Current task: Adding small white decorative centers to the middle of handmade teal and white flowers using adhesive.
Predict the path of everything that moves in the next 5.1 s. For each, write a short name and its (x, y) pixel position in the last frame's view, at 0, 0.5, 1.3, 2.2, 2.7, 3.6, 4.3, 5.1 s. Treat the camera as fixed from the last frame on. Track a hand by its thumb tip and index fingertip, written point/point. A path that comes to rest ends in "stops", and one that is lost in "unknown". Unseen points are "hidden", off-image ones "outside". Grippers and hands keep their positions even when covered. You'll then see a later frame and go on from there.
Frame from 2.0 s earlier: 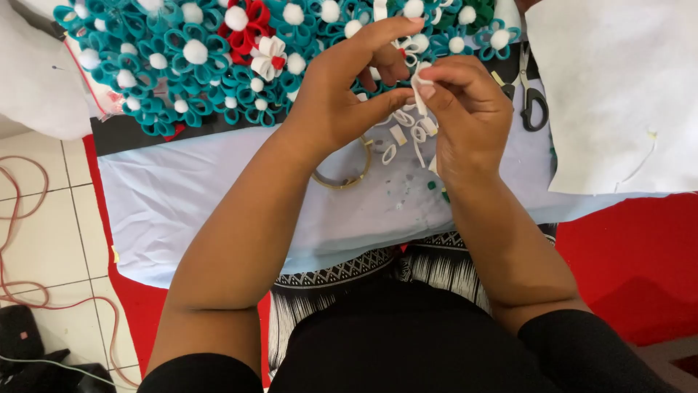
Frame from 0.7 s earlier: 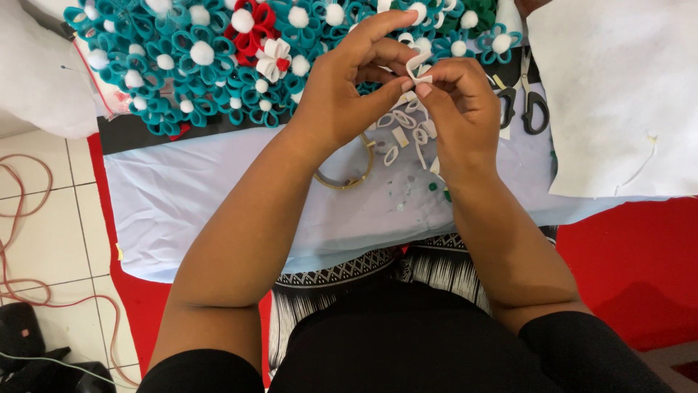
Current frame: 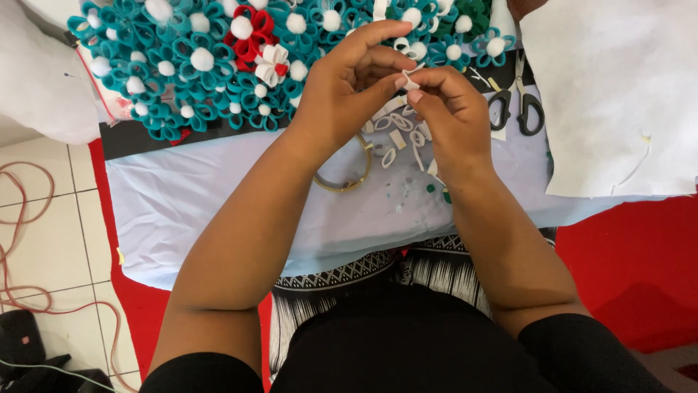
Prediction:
white felt strip: (410, 80) (407, 71) (385, 59) (386, 59) (388, 60) (389, 62) (416, 78) (418, 80)
left hand: (408, 80)/(406, 29) (400, 66)/(397, 22) (388, 57)/(388, 18) (388, 56)/(395, 27) (391, 60)/(397, 30) (390, 59)/(389, 21) (413, 81)/(406, 39) (409, 81)/(409, 47)
right hand: (412, 91)/(407, 83) (412, 87)/(420, 63) (397, 92)/(398, 97) (364, 132)/(356, 129) (365, 130)/(369, 139) (404, 100)/(394, 93) (428, 81)/(425, 76) (418, 81)/(431, 52)

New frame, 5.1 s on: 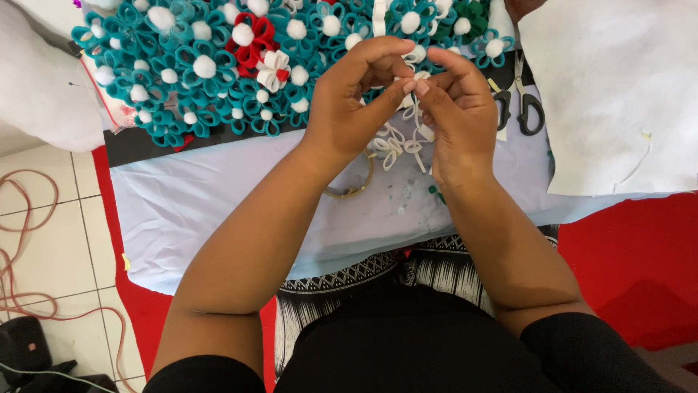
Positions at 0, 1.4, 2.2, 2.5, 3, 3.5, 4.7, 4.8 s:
white felt strip: (418, 80) (413, 86) (411, 78) (415, 79) (412, 94) hidden (413, 88) (414, 89)
left hand: (409, 81)/(409, 48) (408, 81)/(416, 42) (405, 77)/(424, 49) (408, 79)/(428, 52) (406, 89)/(436, 76) (407, 85)/(439, 86) (411, 86)/(411, 46) (413, 91)/(412, 49)
right hand: (418, 81)/(430, 52) (411, 88)/(415, 84) (416, 82)/(410, 79) (419, 83)/(415, 81) (421, 88)/(420, 98) (420, 84)/(429, 101) (422, 80)/(422, 85) (425, 78)/(422, 88)

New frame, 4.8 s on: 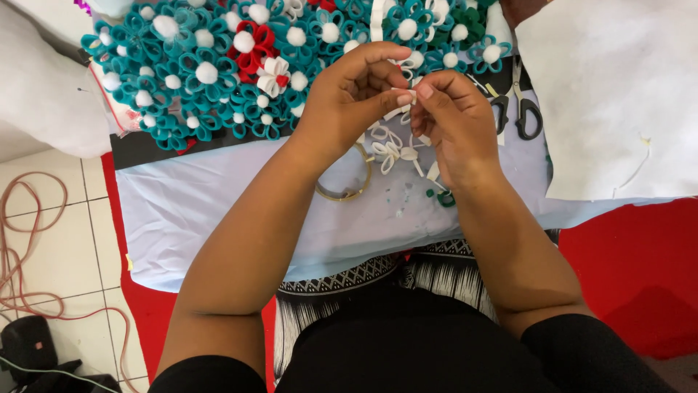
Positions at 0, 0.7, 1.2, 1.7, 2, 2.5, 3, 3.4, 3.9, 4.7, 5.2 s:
roll of tape: (342, 170) (342, 170) (342, 170) (345, 183) (323, 174) (319, 181) (298, 174) stops
left hand: (410, 97)/(408, 56) (392, 84)/(408, 74) (292, 92)/(287, 69) (371, 201)/(339, 153) (347, 191)/(321, 146) (346, 186)/(338, 163) (365, 39)/(368, 57) (388, 50)/(399, 28) (385, 60)/(400, 48) (341, 60)/(357, 52) (339, 60)/(352, 55)
right hand: (423, 85)/(419, 94) (432, 96)/(429, 105) (441, 93)/(433, 92) (439, 110)/(431, 111) (420, 123)/(411, 110) (438, 105)/(427, 109) (440, 104)/(430, 103) (475, 88)/(460, 77) (447, 117)/(424, 103) (451, 99)/(443, 90) (408, 172)/(406, 142)

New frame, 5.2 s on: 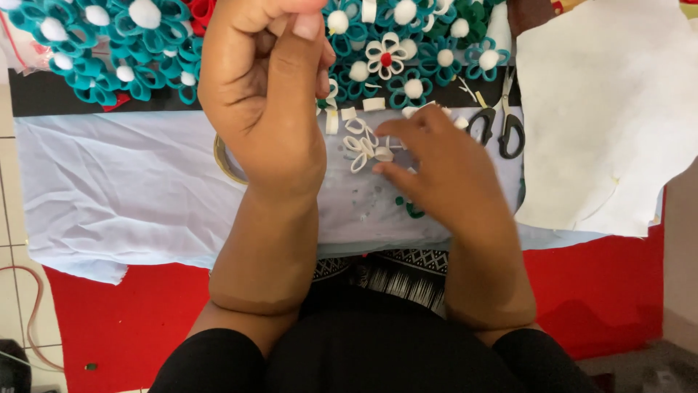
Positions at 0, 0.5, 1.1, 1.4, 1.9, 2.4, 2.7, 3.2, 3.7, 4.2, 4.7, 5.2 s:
white felt petal loop: hidden hidden hidden hidden hidden hidden (454, 103) (448, 124) (439, 106) (482, 89) (434, 100) (341, 2)
cluster of white felt loops: (363, 148) (370, 154) (422, 123) stops
left hand: (300, 14)/(319, 10) (310, 18)/(329, 7) (307, 11)/outside (314, 15)/(333, 4) (312, 9)/outside (357, 15)/outside (416, 70)/(448, 26) (448, 136)/(464, 118) (445, 124)/(457, 48) (426, 127)/(459, 77) (433, 108)/(458, 2) (324, 13)/outside
right hand: (375, 165)/(378, 130) (352, 170)/(347, 145) (509, 90)/(491, 69) (455, 105)/(455, 69) (471, 101)/(465, 94) (444, 113)/(434, 113) (458, 95)/(465, 85) (453, 122)/(462, 110) (489, 88)/(488, 74) (502, 72)/(504, 62) (450, 104)/(471, 84) (477, 65)/(490, 40)

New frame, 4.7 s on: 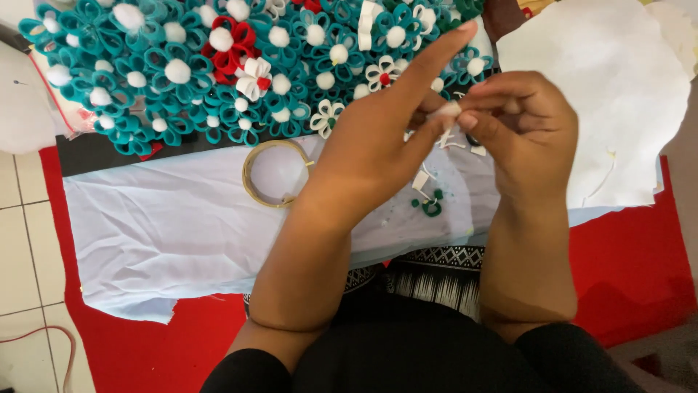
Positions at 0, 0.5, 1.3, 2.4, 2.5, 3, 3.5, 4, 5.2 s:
white felt petal loop: (448, 112) (376, 48) (388, 50) (368, 52) (367, 50) (364, 47) stops
cluster of white felt loops: (434, 134) (434, 134) (434, 134) (434, 134) (434, 134) (417, 135) (430, 136) (430, 136) hidden
left hand: (449, 119)/(462, 33) (364, 58)/(350, 4) (382, 60)/(377, 8) (357, 56)/(356, 21) (357, 54)/(355, 20) (353, 55)/(356, 19) (355, 55)/(361, 23) (355, 55)/(363, 25) (359, 52)/(367, 22)
right hand: (461, 113)/(477, 94) (472, 76)/(479, 53) (444, 72)/(446, 51) (444, 97)/(452, 80) (449, 93)/(449, 78) (408, 124)/(427, 99) (454, 113)/(445, 106) (438, 120)/(435, 115) (384, 157)/(393, 132)

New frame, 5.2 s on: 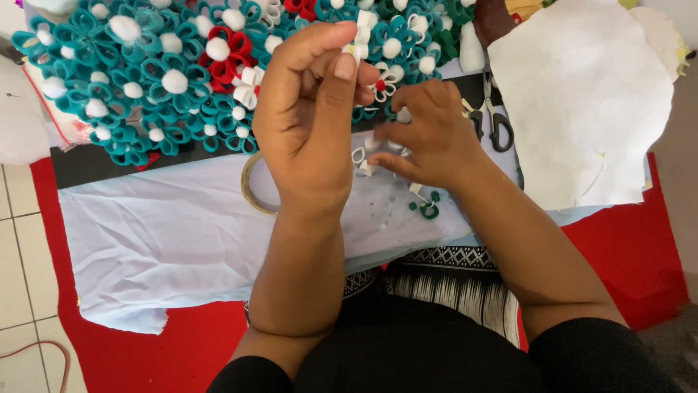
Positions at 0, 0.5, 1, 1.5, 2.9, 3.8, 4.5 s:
right hand: (373, 162)/(382, 137) (386, 123)/(382, 121) (384, 122)/(378, 115) (385, 123)/(373, 112) (393, 120)/(373, 98) (385, 123)/(375, 111) (384, 123)/(370, 109)

